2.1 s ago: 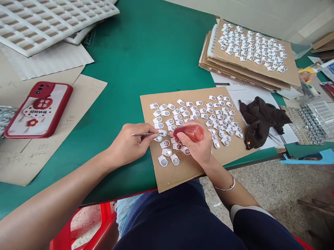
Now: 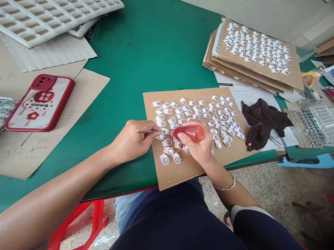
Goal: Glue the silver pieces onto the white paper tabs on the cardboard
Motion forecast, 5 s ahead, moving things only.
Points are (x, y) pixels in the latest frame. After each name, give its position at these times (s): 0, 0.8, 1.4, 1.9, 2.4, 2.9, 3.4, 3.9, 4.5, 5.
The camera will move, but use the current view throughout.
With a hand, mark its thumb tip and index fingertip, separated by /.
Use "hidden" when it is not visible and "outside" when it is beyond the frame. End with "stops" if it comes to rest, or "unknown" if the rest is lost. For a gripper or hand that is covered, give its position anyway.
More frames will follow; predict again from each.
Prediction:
red glue squeeze bottle: (189, 133) (248, 89) (198, 90) (191, 96) (187, 99) (175, 108) stops
metal tweezers: (150, 131) (135, 120) (140, 128) (143, 131) (153, 140) (162, 148) stops
left hand: (159, 132)/(160, 134) (152, 122)/(154, 118) (153, 128)/(156, 124) (155, 130)/(161, 127) unknown
right hand: (179, 134)/(184, 127) (270, 75)/(231, 85) (198, 77)/(189, 89) (184, 89)/(184, 94) (176, 96)/(178, 98) (163, 112)/(168, 109) (163, 114)/(168, 110) (163, 113)/(168, 110) stops

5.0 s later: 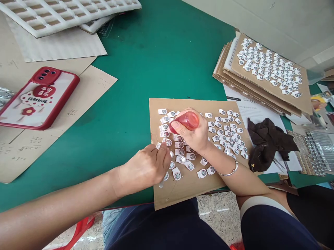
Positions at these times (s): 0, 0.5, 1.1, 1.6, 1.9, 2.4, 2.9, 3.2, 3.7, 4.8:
red glue squeeze bottle: (185, 122) (187, 120) (188, 120) (204, 129) (199, 133) (196, 132) (195, 134) stops
metal tweezers: (164, 162) (163, 162) (162, 159) (152, 155) (150, 155) (151, 155) (151, 155) (151, 154) (151, 154) (147, 143)
left hand: (162, 156)/(167, 151) (161, 156)/(168, 151) (161, 153)/(168, 151) (159, 149)/(165, 146) (159, 149)/(166, 144) (159, 150)/(166, 146) (159, 149)/(167, 145) (158, 149)/(167, 144) (159, 149)/(168, 145) (159, 142)/(164, 142)
right hand: (172, 124)/(178, 121) (173, 123)/(179, 120) (172, 124)/(181, 121) (195, 132)/(197, 121) (191, 135)/(193, 126) (187, 135)/(191, 127) (186, 137)/(190, 127) (185, 139)/(190, 130) stops

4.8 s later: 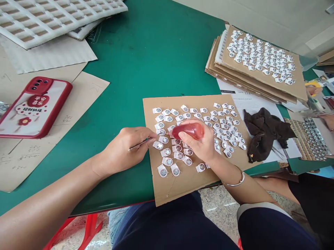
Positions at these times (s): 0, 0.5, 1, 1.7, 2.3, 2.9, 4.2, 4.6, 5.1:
red glue squeeze bottle: (188, 131) (186, 132) (185, 132) (185, 133) (249, 93) (212, 104) (196, 113) (191, 117) (190, 118)
metal tweezers: (142, 142) (143, 142) (142, 141) (142, 141) (143, 128) (164, 146) (174, 146) (176, 148) (176, 148)
left hand: (154, 140)/(159, 140) (153, 139)/(159, 140) (154, 139)/(158, 139) (155, 139)/(157, 139) (161, 129)/(163, 125) (171, 142)/(177, 136) (171, 147)/(174, 146) stops
right hand: (180, 134)/(182, 126) (179, 135)/(181, 127) (177, 137)/(180, 127) (177, 137)/(180, 127) (267, 80)/(242, 88) (214, 96)/(207, 99) (187, 114)/(191, 112) (181, 120)/(186, 115) (180, 120)/(185, 116)

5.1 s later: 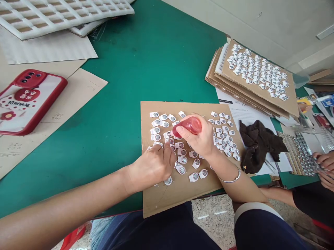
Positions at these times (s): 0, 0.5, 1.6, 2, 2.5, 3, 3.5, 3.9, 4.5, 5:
red glue squeeze bottle: (187, 126) (187, 125) (190, 123) (191, 122) (202, 132) (197, 132) stops
metal tweezers: (170, 156) (170, 156) (167, 154) (163, 155) (157, 158) (157, 159) (156, 159) (157, 159) (156, 159) (156, 156)
left hand: (167, 156)/(169, 153) (167, 156)/(170, 151) (164, 153)/(170, 150) (164, 152)/(168, 154) (164, 151)/(167, 150) (163, 152)/(167, 151) (161, 152)/(164, 154) (161, 152)/(164, 154) (161, 152)/(163, 156) (163, 150)/(165, 153)
right hand: (177, 128)/(182, 124) (177, 127)/(182, 123) (180, 124)/(186, 120) (180, 124)/(187, 119) (193, 133)/(197, 126) (188, 133)/(192, 127) stops

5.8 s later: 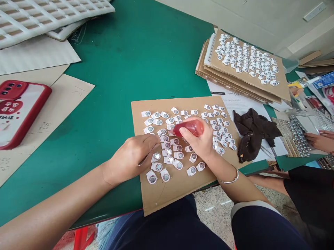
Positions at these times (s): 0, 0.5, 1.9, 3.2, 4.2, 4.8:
red glue squeeze bottle: (188, 128) (188, 128) (186, 131) (209, 112) (218, 110) (220, 109)
metal tweezers: (148, 154) (143, 146) (140, 141) (103, 108) (119, 110) (151, 117)
left hand: (158, 148)/(160, 149) (155, 143)/(160, 142) (154, 139)/(157, 139) (124, 103)/(125, 104) (136, 112)/(139, 114) (163, 123)/(164, 125)
right hand: (180, 129)/(184, 124) (180, 130)/(184, 125) (177, 133)/(181, 126) (222, 104)/(209, 108) (229, 103)/(202, 111) (234, 99)/(209, 110)

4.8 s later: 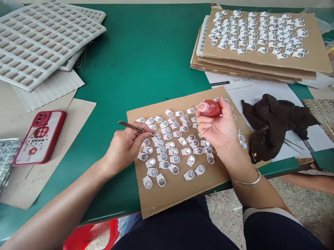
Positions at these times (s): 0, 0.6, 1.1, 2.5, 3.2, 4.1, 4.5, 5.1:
metal tweezers: (136, 128) (143, 133) (145, 134) (131, 140) (135, 144) (138, 150) (136, 150) (148, 150)
left hand: (149, 132)/(152, 133) (151, 136)/(154, 138) (151, 137)/(150, 141) (138, 143)/(141, 146) (141, 147)/(136, 155) (144, 154)/(141, 162) (143, 155)/(145, 160) (156, 153)/(160, 153)
right hand: (223, 94)/(198, 110) (214, 99)/(197, 112) (213, 98)/(200, 109) (215, 101)/(200, 109) (214, 101)/(198, 110) (214, 101)/(195, 107) (216, 100)/(196, 107) (217, 100)/(203, 108)

